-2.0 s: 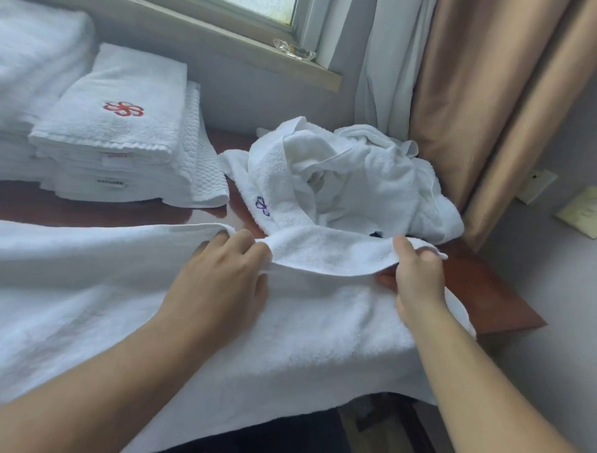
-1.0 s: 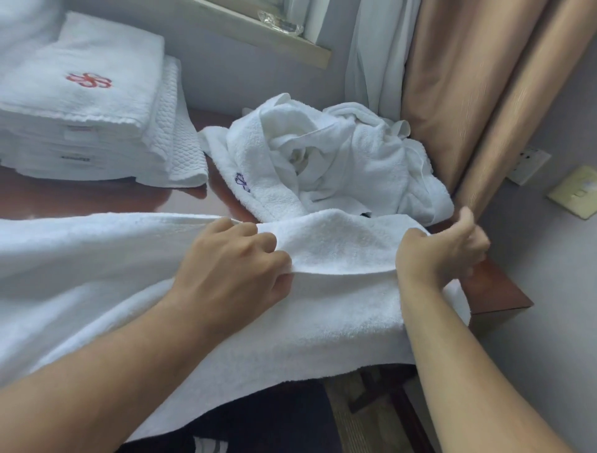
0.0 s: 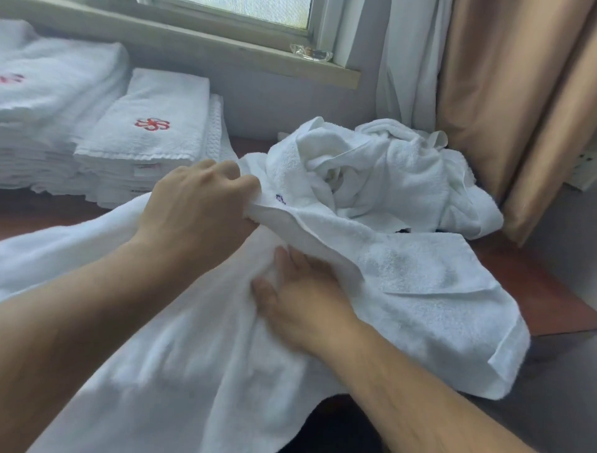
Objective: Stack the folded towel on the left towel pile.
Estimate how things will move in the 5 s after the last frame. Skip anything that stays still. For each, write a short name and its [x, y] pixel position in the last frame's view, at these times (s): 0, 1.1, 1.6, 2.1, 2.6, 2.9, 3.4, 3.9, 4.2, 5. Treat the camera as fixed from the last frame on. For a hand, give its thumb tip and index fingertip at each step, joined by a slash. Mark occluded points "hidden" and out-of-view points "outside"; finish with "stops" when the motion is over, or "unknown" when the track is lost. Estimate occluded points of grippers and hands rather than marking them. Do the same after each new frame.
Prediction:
white towel with red flower emblem: [233, 322] [239, 295] [212, 281] [212, 282] [220, 291] [201, 331] [181, 322] [187, 315] [194, 309] [193, 312]
left hand: [251, 204]/[241, 196] outside outside outside outside [175, 289]/[187, 230] [270, 294]/[292, 272] [277, 271]/[296, 255] [283, 278]/[297, 264] [320, 268]/[293, 284]
right hand: [257, 275]/[279, 250] [57, 283]/[97, 251] outside/[85, 319] [42, 291]/[106, 304] [81, 301]/[133, 323] [262, 285]/[296, 306] [397, 277]/[402, 276] [434, 243]/[437, 247] [483, 228]/[463, 239] [418, 231]/[425, 223]

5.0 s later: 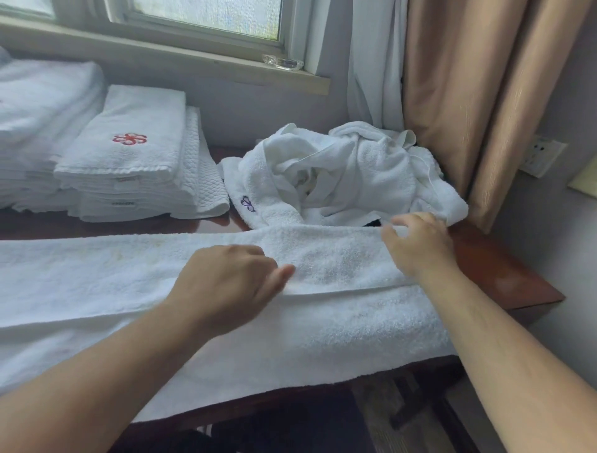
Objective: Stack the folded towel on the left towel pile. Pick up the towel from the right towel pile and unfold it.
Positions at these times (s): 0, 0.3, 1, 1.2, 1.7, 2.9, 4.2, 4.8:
white towel with red flower emblem: [177, 313] [167, 310] [225, 303] [218, 299] [206, 309] [219, 280] [176, 278] [189, 274]
left hand: [290, 262]/[270, 280] [269, 281]/[259, 241] outside outside outside outside [288, 249]/[260, 251] [337, 238]/[305, 231]
right hand: [386, 224]/[394, 216] [356, 239]/[381, 228] [10, 332]/[20, 308] [0, 346]/[13, 319] [67, 417]/[34, 402] [109, 238]/[163, 248] [379, 270]/[399, 273] [440, 232]/[457, 239]

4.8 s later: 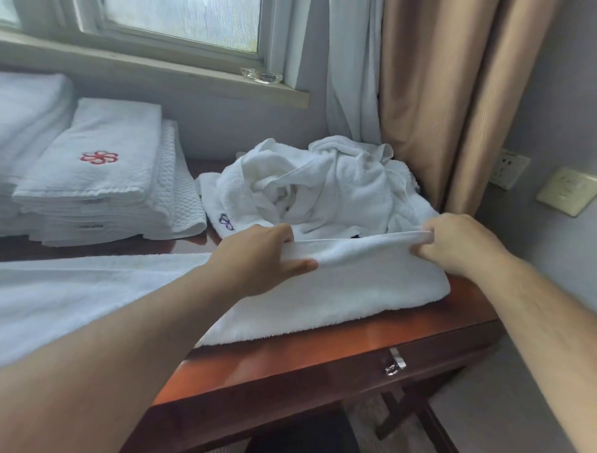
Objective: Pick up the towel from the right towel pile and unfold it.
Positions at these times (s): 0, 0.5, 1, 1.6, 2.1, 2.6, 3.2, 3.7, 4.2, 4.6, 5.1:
white towel with red flower emblem: [163, 299] [175, 291] [183, 299] [158, 296] [180, 296] [174, 295] [171, 303] [167, 311] [215, 280] [331, 269] [334, 282]
left hand: [315, 258]/[283, 250] [301, 242]/[273, 238] [201, 243]/[180, 262] [117, 249]/[93, 248] outside outside outside [53, 170]/[72, 187] [131, 213]/[147, 201] [316, 238]/[318, 212] [336, 269]/[329, 243]
right hand: [416, 247]/[432, 254] [402, 232]/[402, 243] [266, 245]/[265, 245] [174, 279]/[176, 277] [41, 292]/[42, 295] [39, 283]/[42, 294] [37, 275]/[74, 292] [105, 148]/[18, 198] [211, 197]/[193, 197] [376, 206]/[367, 217] [408, 254]/[406, 266]

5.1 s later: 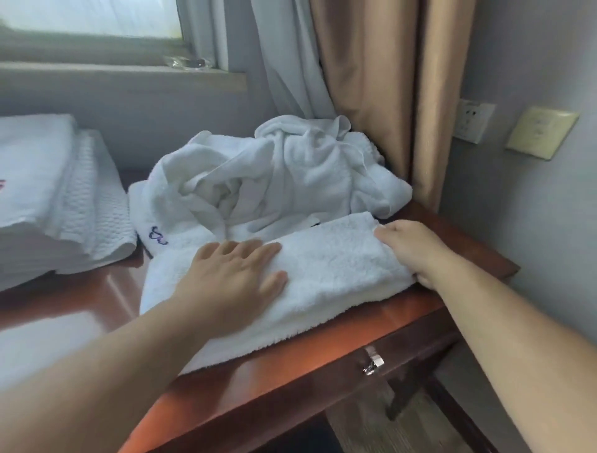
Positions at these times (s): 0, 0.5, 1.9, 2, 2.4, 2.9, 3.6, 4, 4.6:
white towel with red flower emblem: [294, 280] [261, 289] outside outside outside [11, 144] [17, 162] outside outside
left hand: [284, 268]/[279, 238] [198, 244]/[180, 230] outside outside outside outside outside outside [131, 235]/[123, 202]
right hand: [374, 232]/[375, 245] [326, 215]/[328, 219] outside outside outside outside [8, 119]/[28, 108] [46, 167]/[33, 173] [254, 195]/[234, 194]

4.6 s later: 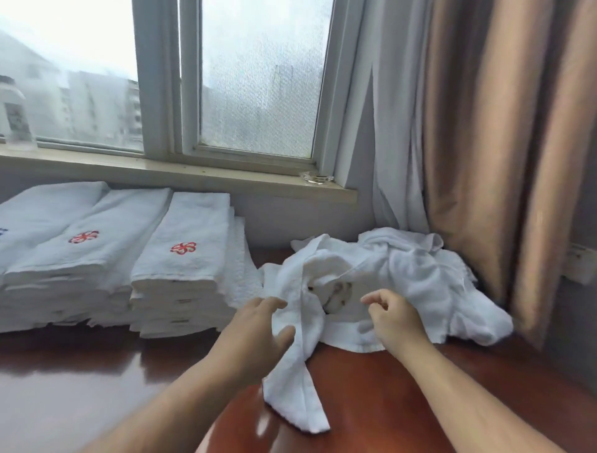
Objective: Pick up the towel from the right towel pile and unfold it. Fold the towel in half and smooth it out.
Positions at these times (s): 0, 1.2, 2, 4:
white towel with purple flower emblem: [303, 313] [295, 301] [306, 314] [312, 367]
left hand: [294, 324]/[287, 294] [277, 302]/[291, 295] [270, 282]/[289, 287] [304, 365]/[312, 364]
right hand: [374, 305]/[360, 302] [336, 280]/[313, 297] [340, 273]/[303, 288] [309, 296]/[296, 309]

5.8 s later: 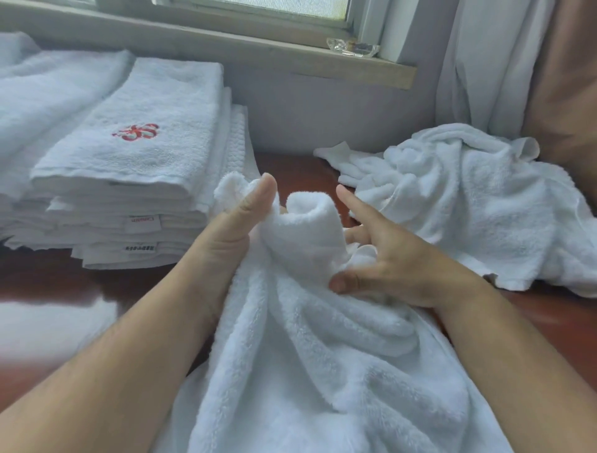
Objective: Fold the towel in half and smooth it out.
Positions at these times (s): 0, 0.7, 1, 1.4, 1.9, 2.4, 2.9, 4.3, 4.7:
white towel with purple flower emblem: [317, 336] [329, 326] [316, 336] [301, 356] [232, 420] [434, 377] [509, 363] [408, 341] [292, 407]
right hand: [326, 294]/[333, 186] [465, 176]/[478, 181] [323, 290]/[326, 233] [300, 275]/[311, 265] [328, 288]/[342, 279] [492, 322]/[494, 316] [347, 336]/[366, 378] [275, 273]/[282, 304] [132, 364]/[153, 377]

